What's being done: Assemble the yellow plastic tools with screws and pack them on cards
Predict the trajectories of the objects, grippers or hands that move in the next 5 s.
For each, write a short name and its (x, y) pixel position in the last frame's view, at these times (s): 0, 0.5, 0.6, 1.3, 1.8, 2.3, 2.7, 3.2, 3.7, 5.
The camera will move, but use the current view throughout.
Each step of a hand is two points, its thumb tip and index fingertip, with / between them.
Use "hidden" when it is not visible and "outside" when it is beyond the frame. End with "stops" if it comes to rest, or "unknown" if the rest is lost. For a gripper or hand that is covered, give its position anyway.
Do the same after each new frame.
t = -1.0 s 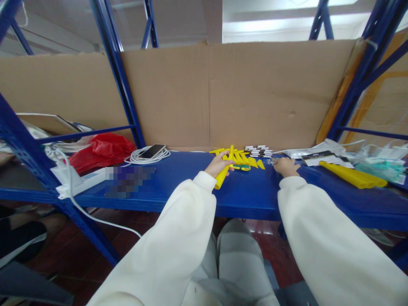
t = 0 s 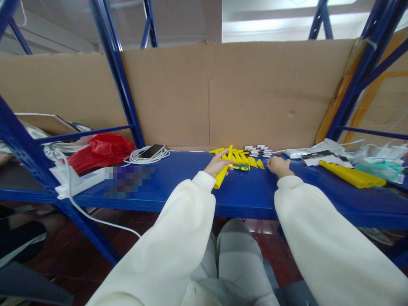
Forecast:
green and yellow screwdriver: (240, 167) (240, 167) (240, 167) (240, 167) (240, 167) (240, 167) (240, 167) (246, 159) (241, 162) (251, 150)
left hand: (234, 160)/(229, 150) (232, 161)/(230, 151) (233, 161)/(229, 151) (236, 162)/(235, 153) (236, 162)/(237, 153) (230, 155)/(227, 146) (225, 157)/(220, 148) (227, 158)/(222, 152) (225, 162)/(222, 154) (226, 162)/(222, 155)
right hand: (268, 164)/(268, 166) (270, 166)/(266, 164) (267, 163)/(262, 159) (236, 153)/(242, 152) (237, 152)/(243, 151) (240, 159)/(243, 158) (243, 171)/(244, 165) (247, 150)/(250, 156) (243, 157)/(247, 156) (256, 144)/(259, 149)

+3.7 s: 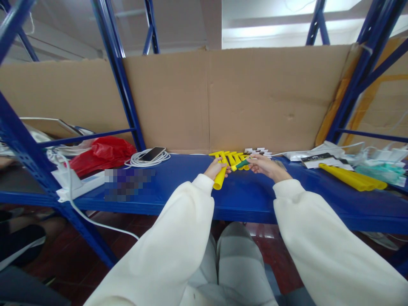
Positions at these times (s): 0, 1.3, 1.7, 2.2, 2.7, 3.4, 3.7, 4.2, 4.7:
green and yellow screwdriver: (241, 165) (250, 153) stops
right hand: (243, 159)/(247, 158) (255, 146)/(258, 151) (257, 147)/(258, 152) (256, 148)/(258, 152) (256, 140)/(258, 149) (253, 141)/(257, 149) (252, 145)/(254, 144) (255, 142)/(260, 149) (254, 148)/(255, 143)

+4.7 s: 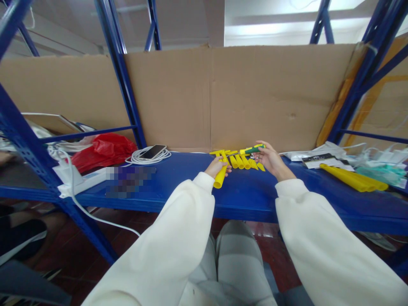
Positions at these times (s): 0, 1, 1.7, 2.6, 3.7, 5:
right hand: (255, 148)/(256, 142) (256, 139)/(260, 149) stops

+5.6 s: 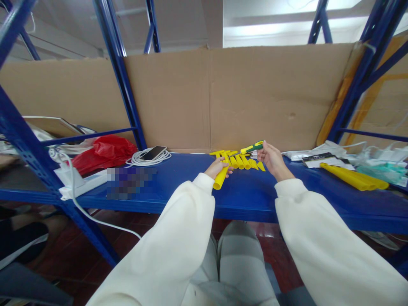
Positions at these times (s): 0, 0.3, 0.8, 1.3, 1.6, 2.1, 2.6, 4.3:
green and yellow screwdriver: (251, 149) (252, 150) (250, 148) (252, 152) (252, 152) (251, 150) (252, 149) (241, 170)
right hand: (259, 137)/(261, 147) (259, 138)/(263, 148) (257, 137)/(260, 147) (256, 141)/(261, 149) (258, 139)/(259, 147) (256, 139)/(260, 147) (258, 140)/(260, 147) (242, 171)/(246, 173)

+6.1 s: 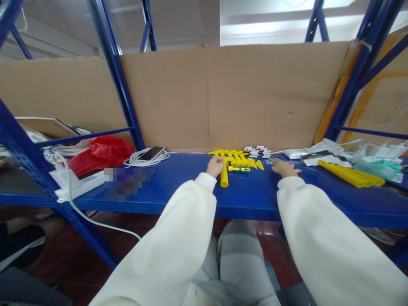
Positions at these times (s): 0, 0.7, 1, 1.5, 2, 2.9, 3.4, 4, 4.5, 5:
yellow plastic scraper tool: (224, 173) (225, 176) (226, 180) (227, 182) (227, 183) (225, 173) (220, 162) (208, 157) (236, 174) (241, 175)
black and white packaging card: hidden (254, 148) (254, 148) (253, 149) (256, 150) (258, 139) (237, 148) (226, 159) (227, 156) (228, 153)
left hand: (222, 165)/(225, 160) (225, 166)/(227, 161) (225, 165)/(227, 160) (227, 167)/(230, 164) (227, 166)/(230, 165) (223, 165)/(223, 166) (220, 155)/(218, 157) (213, 150)/(215, 151) (227, 153)/(228, 156) (218, 143)/(224, 149)

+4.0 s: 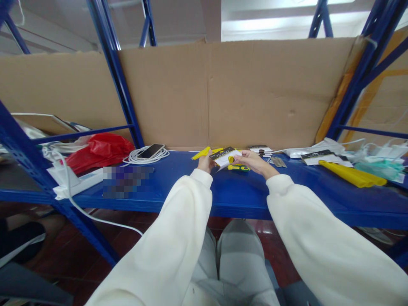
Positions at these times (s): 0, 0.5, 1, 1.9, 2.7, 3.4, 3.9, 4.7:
yellow plastic scraper tool: (208, 156) (236, 173) (240, 174) (240, 174) (230, 172) (224, 169) (225, 169) (229, 170)
black and white packaging card: (226, 157) (227, 154) (228, 151) (230, 153) (230, 149) stops
left hand: (213, 148)/(215, 150) (227, 152)/(228, 154) (218, 141)/(224, 148) (226, 155)/(227, 155) (226, 153)/(224, 155) (234, 163)/(224, 154) (235, 163)/(224, 154) (238, 167)/(227, 155)
right hand: (231, 157)/(233, 156) (231, 157)/(234, 156) (232, 153)/(237, 154) (238, 154)/(244, 150) (238, 154)/(240, 146) (238, 154)/(242, 147) (235, 156)/(241, 152) (235, 155)/(236, 154)

